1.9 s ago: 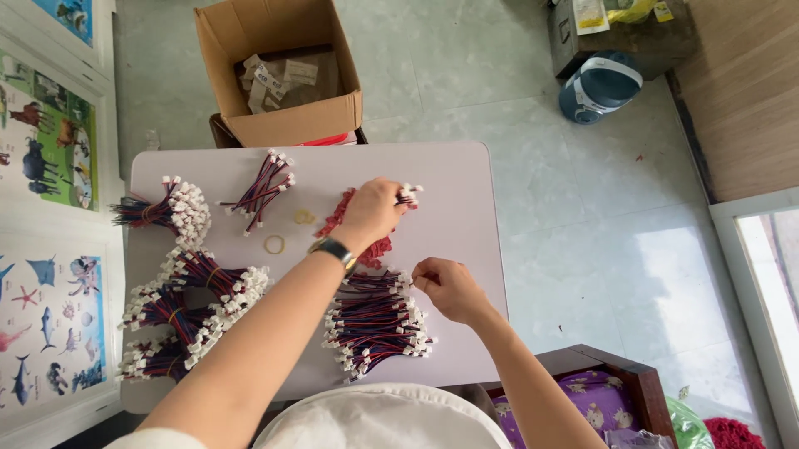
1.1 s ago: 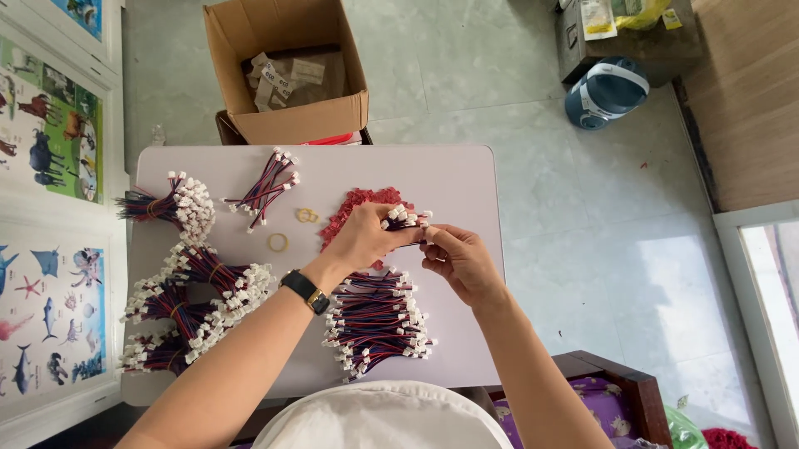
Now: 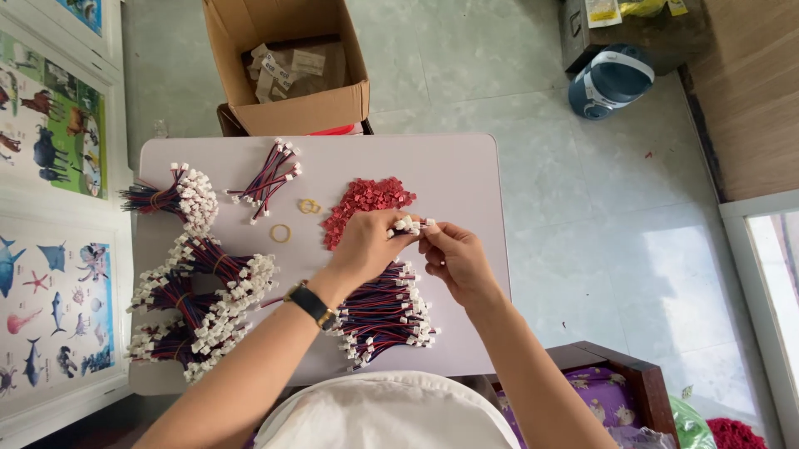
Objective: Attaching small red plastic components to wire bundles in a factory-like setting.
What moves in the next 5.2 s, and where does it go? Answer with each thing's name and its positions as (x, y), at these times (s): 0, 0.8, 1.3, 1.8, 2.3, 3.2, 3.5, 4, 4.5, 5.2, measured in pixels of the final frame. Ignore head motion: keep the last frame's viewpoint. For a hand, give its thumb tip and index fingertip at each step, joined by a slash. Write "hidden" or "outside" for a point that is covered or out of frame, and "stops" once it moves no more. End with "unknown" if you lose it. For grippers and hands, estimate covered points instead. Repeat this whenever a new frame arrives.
bunch of red and blue wires with white connectors: (399, 228) (403, 191) (402, 235) (405, 244) (400, 242) (405, 192) (424, 196) (410, 220) (398, 225) (387, 200)
red and blue wire with white connectors: hidden hidden hidden hidden hidden (389, 266) (410, 257) hidden hidden hidden
left hand: (414, 234)/(418, 220) (406, 202)/(399, 194) (422, 250)/(415, 245) (424, 253)/(419, 249) (422, 248)/(418, 244) (418, 202)/(410, 204) (423, 206)/(416, 198) (422, 234)/(414, 224) (413, 239)/(407, 235) (397, 213)/(386, 208)
right hand: (431, 223)/(424, 235) (409, 272)/(408, 269) (434, 238)/(431, 248) (434, 241)/(427, 254) (431, 236)/(429, 249) (413, 279)/(409, 274) (432, 248)/(427, 251) (432, 227)/(422, 237) (427, 233)/(417, 243) (413, 253)/(411, 249)

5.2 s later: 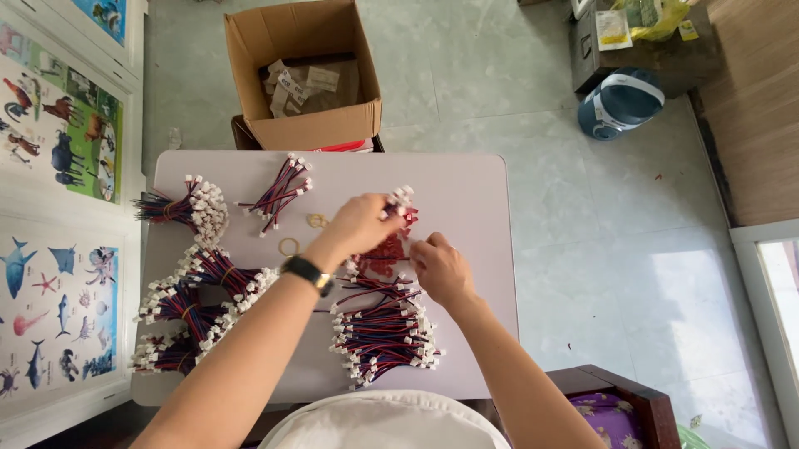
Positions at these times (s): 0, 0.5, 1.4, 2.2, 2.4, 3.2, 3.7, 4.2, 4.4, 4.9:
bunch of red and blue wires with white connectors: (393, 205) (413, 227) (398, 219) (396, 221) (373, 206) (406, 208) (410, 219) (403, 217) (401, 220) (394, 225)
red and blue wire with white connectors: (385, 259) (407, 251) hidden hidden hidden hidden hidden hidden hidden hidden
red and blue wire with white connectors: hidden hidden hidden hidden (367, 277) (400, 257) (407, 249) (407, 247) hidden hidden
left hand: (403, 218)/(392, 213) (403, 232)/(400, 224) (413, 232)/(406, 228) (418, 230)/(414, 230) (390, 216)/(381, 220) (411, 224)/(402, 218) (402, 228)/(397, 222) (424, 230)/(416, 228) (415, 232)/(408, 229) (414, 240)/(401, 241)
right hand: (417, 258)/(415, 254) (421, 253)/(417, 247) (429, 231)/(423, 228) (431, 228)/(420, 234) (399, 265)/(397, 261) (424, 249)/(418, 247) (431, 244)/(425, 246) (435, 230)/(426, 235) (436, 234)/(425, 232) (430, 239)/(423, 236)

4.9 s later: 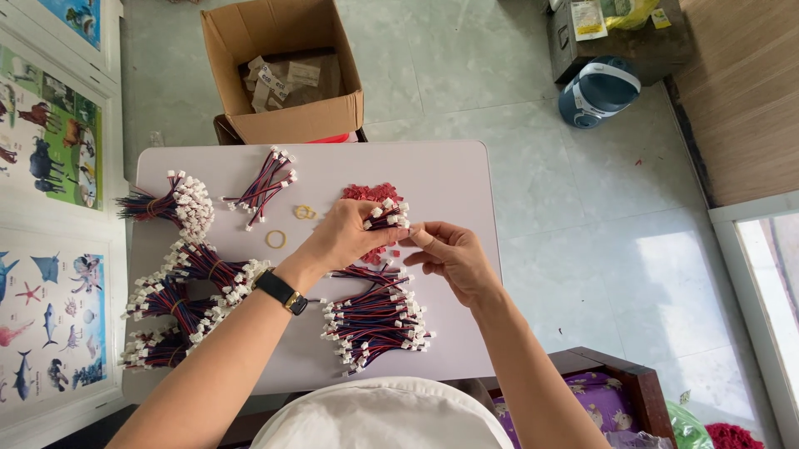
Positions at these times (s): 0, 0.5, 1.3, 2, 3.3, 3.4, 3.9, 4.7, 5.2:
bunch of red and blue wires with white connectors: (383, 218) (387, 229) (388, 223) (403, 227) (380, 218) (378, 222) (388, 225) (381, 216) (409, 201)
red and blue wire with white connectors: hidden hidden hidden (380, 282) (393, 242) (393, 244) hidden hidden hidden
left hand: (404, 232)/(391, 234) (406, 240)/(402, 234) (409, 234)/(405, 229) (401, 245)/(390, 235) (395, 230)/(387, 228) (395, 230)/(391, 224) (402, 234)/(400, 230) (398, 229)/(391, 224) (412, 223)/(397, 212)
right hand: (420, 231)/(413, 229) (414, 227)/(405, 239) (420, 230)/(408, 236) (420, 287)/(418, 284) (412, 235)/(406, 240) (413, 242)/(404, 239) (416, 231)/(404, 237) (408, 245)/(402, 254) (409, 298)/(418, 290)

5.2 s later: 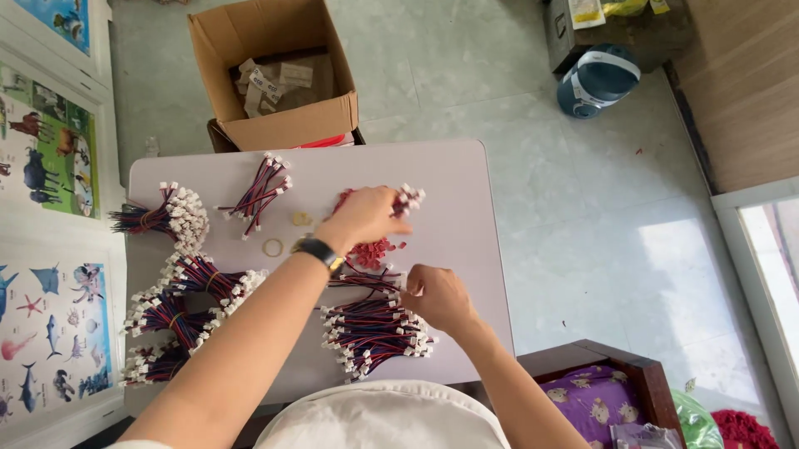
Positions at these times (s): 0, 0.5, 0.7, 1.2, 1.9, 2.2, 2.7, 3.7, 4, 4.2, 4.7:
bunch of red and blue wires with white connectors: (402, 202) (403, 219) (397, 225) (379, 227) (380, 233) (380, 233) (361, 220) (377, 235) (375, 237) (378, 240) (387, 247)
red and blue wire with white connectors: (372, 286) (401, 253) (405, 250) hidden hidden hidden hidden hidden hidden hidden hidden
left hand: (405, 224)/(391, 213) (412, 237)/(397, 236) (410, 238)/(400, 234) (397, 241)/(395, 240) (399, 242)/(394, 240) (400, 244)/(400, 234) (378, 229)/(366, 237) (396, 250)/(393, 244) (387, 249)/(384, 248) (390, 254)/(388, 250) (399, 252)/(396, 243)
right hand: (405, 300)/(414, 291) (419, 253)/(415, 251) (421, 238)/(412, 244) (417, 239)/(411, 233) (415, 238)/(404, 245) (412, 235)/(401, 242) (395, 288)/(396, 276) (410, 245)/(401, 249) (406, 247)/(400, 250) (405, 250)/(402, 244) (412, 248)/(405, 250)

